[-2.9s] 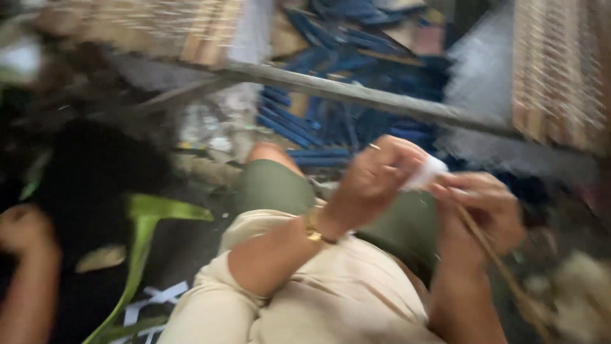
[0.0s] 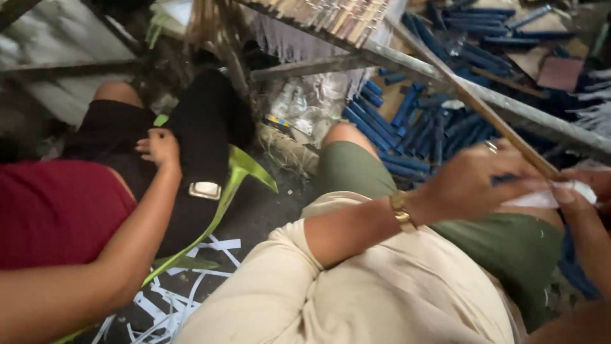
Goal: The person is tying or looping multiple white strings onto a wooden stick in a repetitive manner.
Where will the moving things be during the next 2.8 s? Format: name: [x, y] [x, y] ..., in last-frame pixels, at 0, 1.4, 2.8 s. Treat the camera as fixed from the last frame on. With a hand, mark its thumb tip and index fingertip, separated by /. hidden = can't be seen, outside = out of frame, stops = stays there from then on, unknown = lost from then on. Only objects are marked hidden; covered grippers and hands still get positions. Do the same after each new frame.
wooden stick: [473, 100] [453, 105] [462, 122]
bundle of white strings: [549, 197] [523, 206] [524, 210]
left hand: [538, 186]/[547, 183] [523, 188]/[523, 189] [481, 154]/[484, 157]
right hand: [565, 186]/[564, 175] [524, 188]/[546, 184] [559, 203]/[561, 188]

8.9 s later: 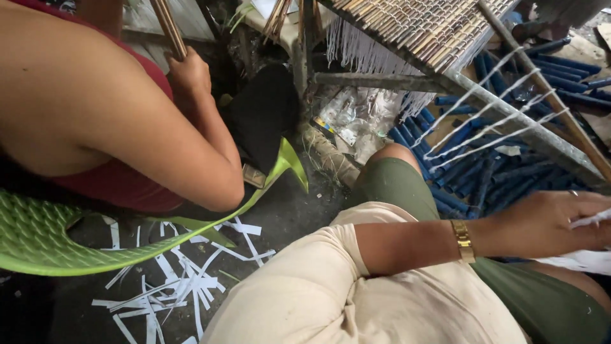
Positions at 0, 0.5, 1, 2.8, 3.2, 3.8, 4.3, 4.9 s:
wooden stick: hidden hidden [577, 147] [527, 115] outside [582, 133] [567, 125] [526, 121]
bundle of white strings: hidden hidden [569, 253] [590, 247] outside outside outside [577, 253]
left hand: [599, 230]/outside [586, 207]/[607, 192] [549, 160]/[565, 162] [510, 131]/[528, 133] [434, 168]/[439, 181] [558, 136]/[592, 106] [570, 168]/outside [607, 201]/outside

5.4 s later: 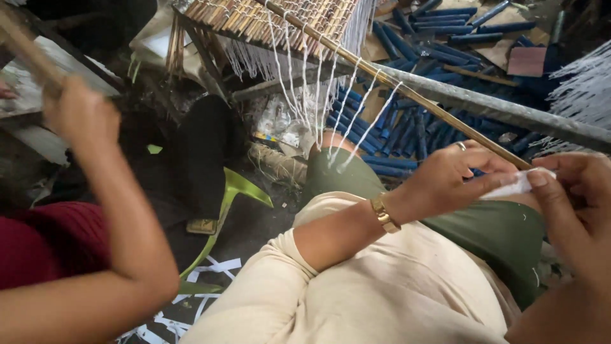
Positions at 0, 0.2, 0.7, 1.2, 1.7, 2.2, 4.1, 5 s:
wooden stick: [396, 86] [416, 86] [409, 81] [398, 71] [394, 77] [396, 80] [379, 79] [373, 69]
bundle of white strings: [511, 184] [506, 185] [499, 186] [509, 187] [513, 187] [491, 191] [484, 199] [509, 193]
left hand: [505, 177]/[513, 175] [498, 170]/[506, 164] [479, 142]/[486, 145] [501, 163]/[514, 168] [505, 182]/[515, 179] [482, 149]/[489, 154] [477, 133]/[498, 135] [453, 133]/[432, 137]
right hand: [540, 172]/[541, 164] [555, 177]/[542, 167] [537, 170]/[549, 181] [555, 168]/[545, 178] [534, 173]/[542, 177] [538, 170]/[544, 182] [557, 177]/[554, 171] [559, 171]/[567, 177]

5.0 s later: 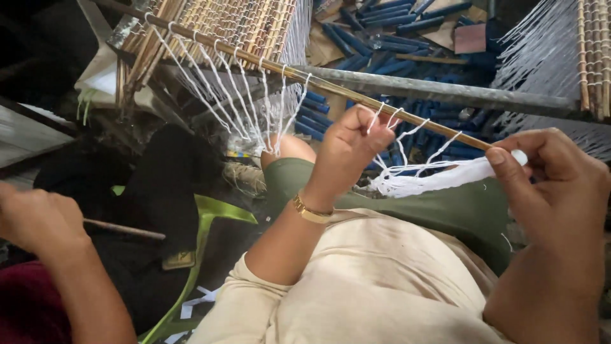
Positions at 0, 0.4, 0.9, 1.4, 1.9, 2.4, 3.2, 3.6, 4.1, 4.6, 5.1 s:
wooden stick: [305, 79] [304, 74] [303, 67] [429, 24] [343, 65] [310, 66] [287, 71] [287, 72] [258, 72] [287, 74] [295, 60]
bundle of white strings: [453, 175] [448, 169] [445, 168] [506, 161] [478, 177] [467, 158] [452, 169] [453, 161] [435, 204] [460, 217] [460, 217]
left hand: [388, 130]/[370, 136] [374, 111]/[374, 140] [325, 101]/[332, 93] [335, 154]/[343, 160] [425, 126]/[444, 91] [482, 174]/[466, 150] [454, 151]/[464, 148] [435, 141]/[440, 126] [360, 103]/[371, 102] [404, 122]/[415, 118] [448, 163]/[446, 158]
right hand: [491, 147]/[499, 151] [477, 143]/[482, 147] [491, 135]/[500, 135] [596, 94]/[600, 99] [520, 132]/[530, 135] [509, 136]/[486, 134] [485, 140]/[476, 135] [475, 144]/[467, 141] [513, 228]/[509, 224] [584, 154]/[583, 144] [490, 159]/[471, 139]

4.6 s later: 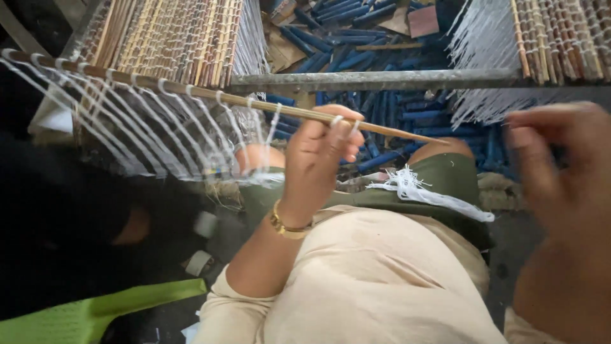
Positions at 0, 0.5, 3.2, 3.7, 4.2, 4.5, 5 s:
wooden stick: [220, 97] [227, 81] hidden hidden hidden hidden hidden
left hand: [344, 125]/[356, 119] [396, 158]/[396, 152] unknown
right hand: [520, 128]/[517, 119] [432, 148]/[412, 132] [494, 184]/[498, 181] [401, 217]/[395, 198] [401, 217]/[394, 204] [403, 213]/[394, 204] [404, 211]/[395, 203]

